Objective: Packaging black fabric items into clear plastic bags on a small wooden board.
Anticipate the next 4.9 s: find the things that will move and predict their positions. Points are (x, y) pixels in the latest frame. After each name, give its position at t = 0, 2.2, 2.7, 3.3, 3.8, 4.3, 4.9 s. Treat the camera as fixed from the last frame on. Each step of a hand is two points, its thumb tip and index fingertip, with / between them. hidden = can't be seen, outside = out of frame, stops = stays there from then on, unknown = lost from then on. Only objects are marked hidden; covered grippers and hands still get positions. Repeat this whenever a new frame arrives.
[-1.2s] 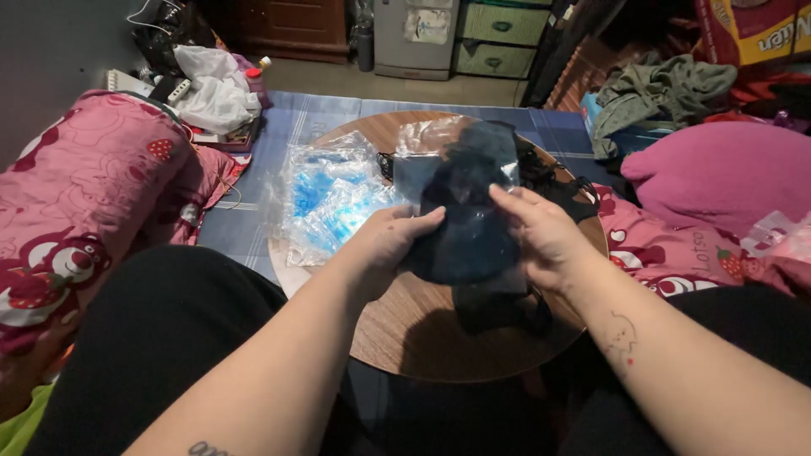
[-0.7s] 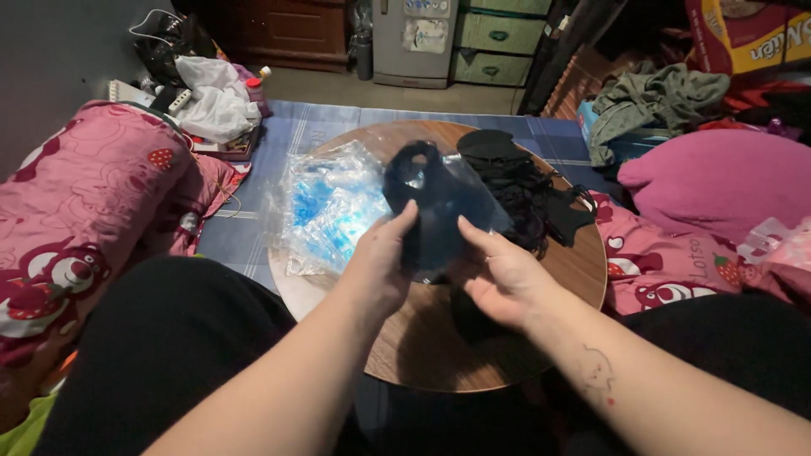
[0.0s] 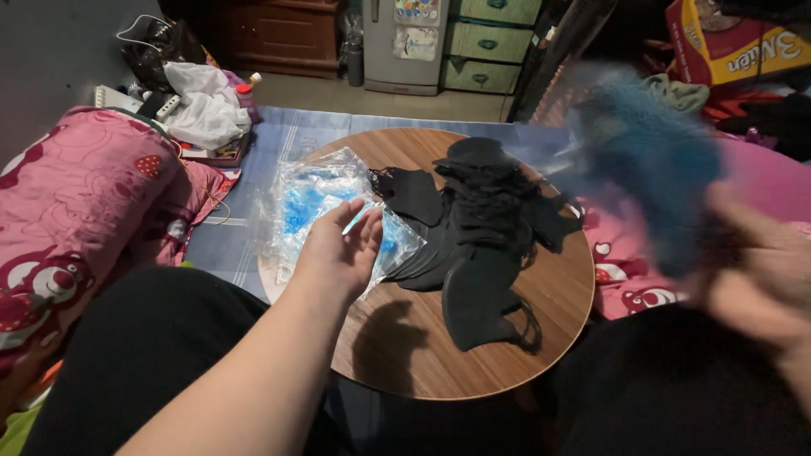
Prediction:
black fabric mask stack: (482, 304) (482, 304) (482, 304) (482, 304) (482, 304) (464, 303) (461, 302)
left hand: (350, 204)/(360, 204) (340, 236)/(356, 233) (340, 238)/(356, 235) (347, 241)/(361, 238) (358, 248)/(372, 247) (367, 251)/(380, 250) (372, 256)/(384, 257)

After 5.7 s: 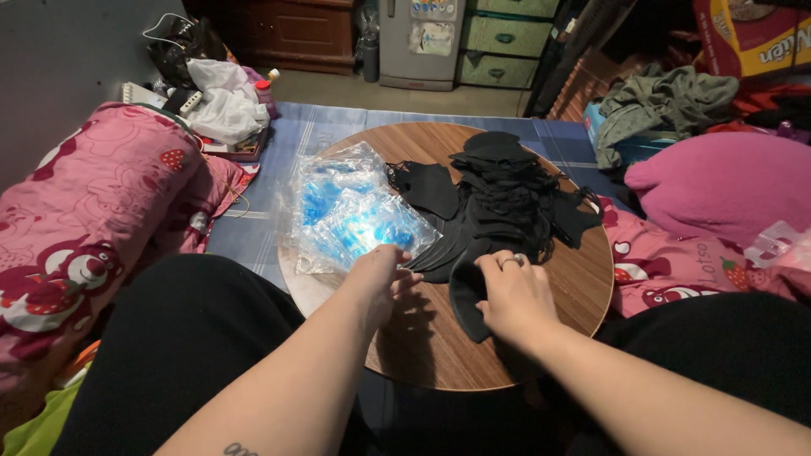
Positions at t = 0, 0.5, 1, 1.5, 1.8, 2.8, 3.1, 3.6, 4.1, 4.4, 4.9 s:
black fabric mask stack: (474, 296) (477, 277) (442, 259) (423, 253) (416, 251) (394, 245) (423, 257) (454, 264) (455, 266) (455, 267) (400, 239)
black fabric mask: hidden hidden (484, 313) (479, 300) (479, 300) (491, 253) (463, 260) hidden hidden hidden hidden
black fabric mask: hidden hidden hidden hidden hidden (485, 316) (485, 316) (485, 316) (485, 316) (485, 316) (481, 294)
left hand: (403, 256)/(405, 260) (428, 205)/(445, 233) (427, 219)/(432, 229) (414, 215)/(411, 230) (400, 215)/(398, 233) (386, 211)/(382, 230) (429, 216)/(426, 230) (457, 210)/(455, 231) (465, 222)/(460, 234) (459, 223)/(459, 233) (386, 208)/(391, 225)
right hand: (483, 306)/(481, 264) (469, 233)/(470, 228) (480, 248)/(484, 244) (482, 305)/(497, 265) (483, 304)/(496, 278) (500, 234)/(507, 220) (473, 236)/(477, 218) (468, 237)/(475, 225) (466, 238)/(474, 226) (462, 239)/(470, 226) (477, 298)/(500, 266)

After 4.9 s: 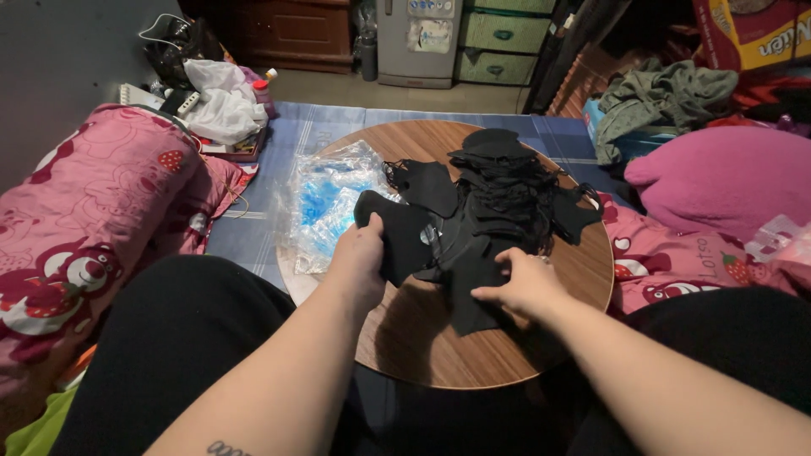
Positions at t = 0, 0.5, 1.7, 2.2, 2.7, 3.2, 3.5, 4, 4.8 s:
black fabric mask stack: (397, 237) (388, 240) (452, 268) (398, 240) (382, 237) (382, 237) (386, 238) (397, 242) (422, 264)
black fabric mask: (479, 291) (465, 284) hidden hidden hidden hidden hidden hidden hidden
black fabric mask: hidden hidden hidden (468, 254) (462, 248) (483, 229) (496, 195) (554, 153) (489, 270)
left hand: (382, 207)/(388, 223) (368, 211)/(374, 225) (464, 229)/(458, 237) (389, 222)/(392, 231) (366, 219)/(369, 225) (366, 214)/(369, 223) (376, 216)/(378, 227) (381, 226)/(393, 224) (434, 243)/(431, 248)
right hand: (476, 296)/(499, 263) (470, 272)/(481, 263) (460, 252)/(464, 237) (494, 246)/(499, 252) (461, 266)/(460, 258) (498, 218)/(528, 194) (514, 180)/(527, 170) (593, 140)/(606, 136) (489, 243)/(484, 228)

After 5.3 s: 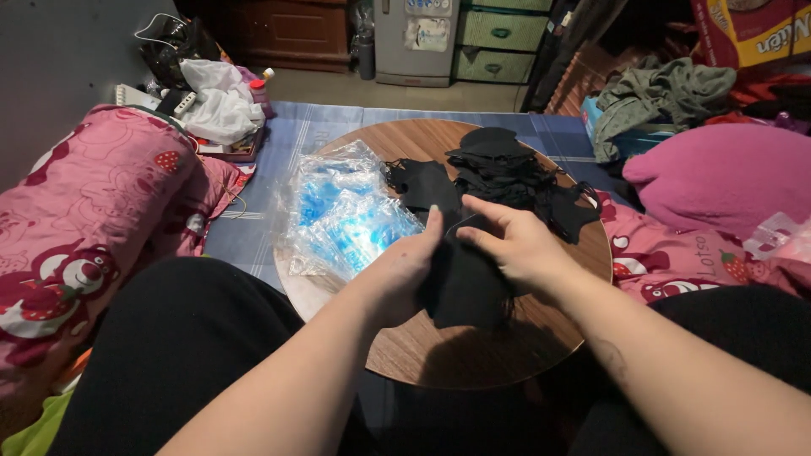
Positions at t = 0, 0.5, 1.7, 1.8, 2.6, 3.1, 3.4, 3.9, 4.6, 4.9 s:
black fabric mask stack: (456, 276) (458, 273) (440, 260) (440, 260) (412, 255) (412, 256) (411, 257) (408, 242) (432, 244) (430, 242)
black fabric mask: hidden hidden hidden hidden (500, 262) (499, 265) (495, 267) (461, 201) (440, 227) (433, 228)
left hand: (445, 201)/(461, 246) (474, 241)/(465, 250) (457, 236)/(449, 239) (457, 237)/(449, 239) (402, 243)/(398, 243) (402, 243)/(396, 245) (402, 244)/(396, 245) (400, 215)/(394, 223) (416, 192)/(425, 212) (424, 206)/(427, 222)
right hand: (459, 233)/(459, 198) (465, 236)/(474, 217) (452, 311)/(439, 212) (452, 312)/(440, 207) (509, 285)/(547, 262) (504, 288)/(539, 261) (497, 290)/(525, 274) (466, 215)/(477, 217) (428, 252)/(451, 255) (428, 254)/(453, 259)

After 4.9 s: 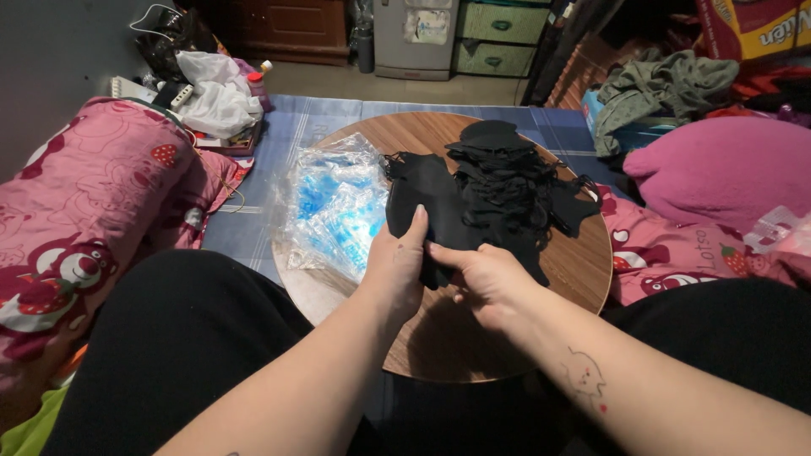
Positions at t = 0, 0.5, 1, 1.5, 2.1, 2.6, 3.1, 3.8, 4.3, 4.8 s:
black fabric mask stack: (428, 236) (408, 228) (409, 225) (436, 251) (404, 238) (402, 239) (400, 235) (416, 242) (430, 235) (426, 223)
black fabric mask: hidden hidden hidden hidden (500, 254) (493, 261) (459, 208) (442, 219) (436, 219) hidden
left hand: (422, 199)/(425, 215) (399, 194)/(404, 211) (398, 195)/(402, 213) (447, 219)/(442, 238) (386, 214)/(386, 229) (389, 213)/(385, 228) (385, 212)/(383, 226) (399, 186)/(429, 218) (414, 186)/(428, 219) (422, 196)/(426, 219)
right hand: (426, 247)/(451, 252) (438, 241)/(450, 264) (427, 257)/(422, 264) (436, 304)/(442, 189) (498, 282)/(554, 249) (498, 269)/(522, 262) (481, 201)/(484, 206) (424, 237)/(449, 245) (421, 242)/(450, 254) (432, 242)/(457, 263)

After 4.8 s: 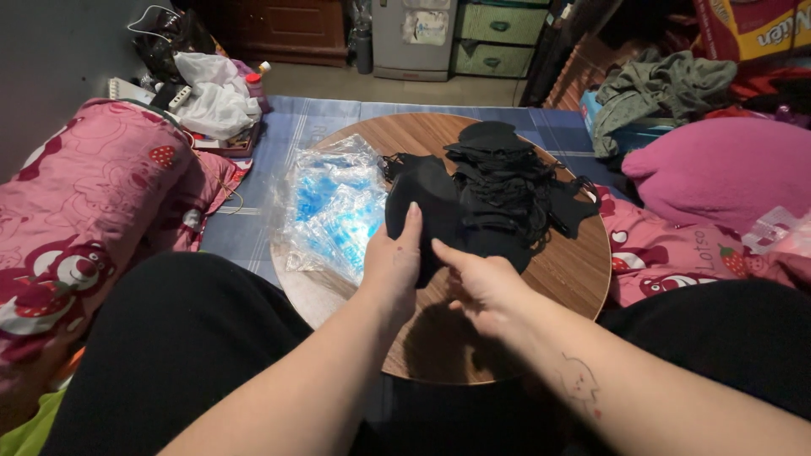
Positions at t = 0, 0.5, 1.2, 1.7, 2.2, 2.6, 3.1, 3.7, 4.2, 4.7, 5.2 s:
black fabric mask stack: (424, 225) (426, 226) (398, 230) (403, 234) (396, 231) (431, 254) (456, 281) (470, 284) (468, 286) (451, 256) (395, 237)
black fabric mask: (497, 247) (497, 247) (485, 255) (489, 254) (475, 272) (454, 257) hidden hidden hidden hidden hidden
left hand: (420, 198)/(425, 221) (414, 205)/(418, 225) (382, 201)/(388, 217) (390, 205)/(388, 224) (382, 210)/(381, 225) (449, 217)/(442, 241) (465, 222)/(459, 274) (492, 263)/(475, 273) (490, 254)/(476, 273) (460, 218)/(458, 242) (369, 212)/(369, 228)
right hand: (430, 244)/(455, 264) (440, 225)/(476, 247) (476, 284)/(490, 255) (479, 296)/(479, 283) (471, 249)/(461, 246) (464, 248)/(460, 235) (472, 248)/(470, 232) (468, 242)/(477, 225) (460, 221)/(447, 219) (462, 228)/(454, 219) (481, 246)/(496, 236)

